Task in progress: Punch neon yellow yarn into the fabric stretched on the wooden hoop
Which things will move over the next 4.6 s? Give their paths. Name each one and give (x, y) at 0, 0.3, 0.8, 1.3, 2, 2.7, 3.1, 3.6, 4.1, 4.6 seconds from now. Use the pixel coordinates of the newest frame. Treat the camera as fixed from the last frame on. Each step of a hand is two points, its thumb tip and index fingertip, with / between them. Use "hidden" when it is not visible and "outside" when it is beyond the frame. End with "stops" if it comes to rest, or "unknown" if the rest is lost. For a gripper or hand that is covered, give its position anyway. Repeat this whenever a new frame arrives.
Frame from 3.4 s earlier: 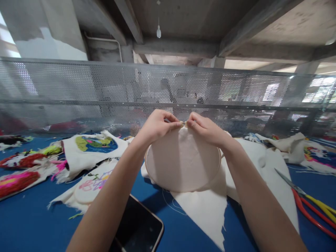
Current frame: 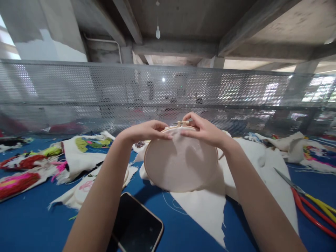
wooden hoop with white fabric: (181, 160) (182, 159) (183, 159) (183, 159) (185, 159) (180, 159) (185, 161) (206, 190) (221, 227) (228, 226)
black smartphone: (135, 225) (135, 225) (135, 225) (135, 225) (135, 225) (135, 225) (135, 225) (135, 225) (126, 244) (109, 234)
left hand: (174, 137)/(170, 139) (170, 137)/(167, 136) (172, 138)/(167, 136) (173, 141)/(170, 134) (174, 140)/(172, 135) (169, 129)/(171, 135) (176, 123)/(178, 131) (182, 127)/(185, 139) outside/(145, 199) outside/(118, 200)
right hand: (182, 132)/(184, 127) (183, 136)/(185, 128) (183, 135)/(184, 127) (183, 138)/(184, 125) (195, 137)/(191, 138) (192, 136)/(191, 136) (197, 137)/(188, 132) (207, 128)/(199, 136) (214, 177)/(219, 188) (219, 177)/(227, 187)

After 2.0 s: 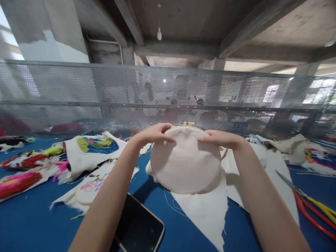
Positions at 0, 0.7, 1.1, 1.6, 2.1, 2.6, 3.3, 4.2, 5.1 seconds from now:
wooden hoop with white fabric: (186, 160) (181, 160) (186, 162) (209, 192) (222, 230) (229, 229) (192, 229) (192, 226) (192, 226)
black smartphone: (139, 225) (139, 225) (139, 225) (139, 225) (129, 244) (112, 234) (111, 183) hidden (96, 209)
left hand: (176, 141)/(173, 136) (170, 130)/(172, 136) (178, 124)/(179, 132) (183, 129)/(187, 140) outside/(146, 200) outside/(119, 200) (132, 200)/(136, 176) unknown
right hand: (197, 139)/(192, 139) (193, 138)/(192, 138) (198, 138)/(190, 133) (209, 130)/(201, 137) (215, 179)/(220, 190) (220, 179)/(228, 189) (184, 177)/(191, 181) (187, 181)/(191, 182) (187, 181)/(191, 182)

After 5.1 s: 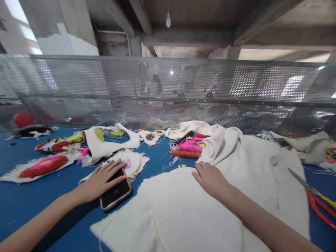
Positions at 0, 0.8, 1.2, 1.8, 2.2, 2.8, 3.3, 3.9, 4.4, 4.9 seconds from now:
black smartphone: (114, 188) (132, 184) stops
red-orange yarn spool: (185, 154) (181, 155) (178, 143) (156, 134) (153, 146) hidden hidden (151, 146) stops
bright pink yarn spool: (188, 148) (188, 148) (188, 148) (188, 148) (185, 148) (180, 149) (176, 146) (157, 127) (164, 126) (152, 126)
right hand: (194, 171)/(198, 172) (190, 161)/(189, 156) (185, 147)/(183, 144) (204, 148)/(203, 146) unknown

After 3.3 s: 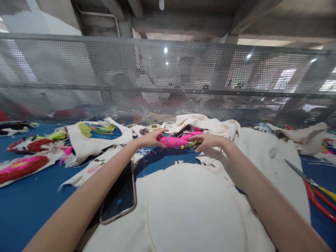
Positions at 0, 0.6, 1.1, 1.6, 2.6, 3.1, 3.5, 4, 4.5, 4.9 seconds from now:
bright pink yarn spool: (173, 142) (150, 121) (158, 118) (144, 119) (161, 121) (150, 141) (150, 145) stops
neon yellow yarn spool: hidden hidden (195, 143) (195, 143) (195, 143) (196, 142) (197, 143) (195, 132) (185, 139) (180, 141)
left hand: (166, 149)/(170, 133) (145, 119)/(151, 116) (155, 116)/(156, 125) (146, 115)/(145, 122) (164, 121)/(161, 125) (152, 143)/(153, 140) (158, 139)/(157, 132) (167, 141)/(167, 132) (190, 149)/(196, 141) (182, 151)/(189, 145)
right hand: (197, 152)/(188, 143) (190, 140)/(192, 142) (183, 127)/(182, 134) (208, 120)/(208, 121) (200, 136)/(200, 140) (201, 141)/(198, 139) (199, 144)/(195, 143) (192, 123)/(191, 123) (189, 112)/(191, 111) (187, 133)/(184, 123)

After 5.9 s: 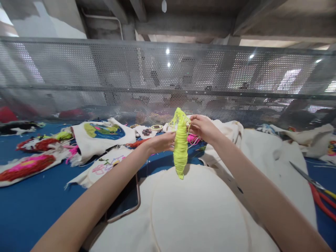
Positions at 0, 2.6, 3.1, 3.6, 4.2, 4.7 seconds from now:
neon yellow yarn spool: (181, 143) hidden (94, 128) (111, 120) (136, 109) (136, 115)
right hand: (188, 123)/(191, 120) (239, 118)/(236, 119) unknown

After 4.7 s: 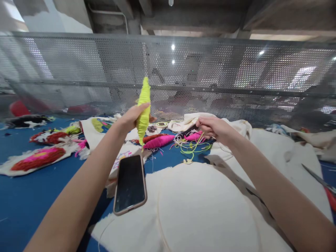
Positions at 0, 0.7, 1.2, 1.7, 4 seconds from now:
neon yellow yarn spool: (143, 111) (171, 127) (157, 130) (159, 142) (157, 116)
left hand: (150, 104)/(149, 109) (171, 135)/(176, 124) (162, 136)/(165, 130) (157, 147)/(163, 140) (153, 104)/(159, 109)
right hand: (199, 119)/(199, 125) (212, 113)/(213, 119) (229, 113)/(230, 118) (244, 110)/(245, 116) (215, 117)/(215, 119)

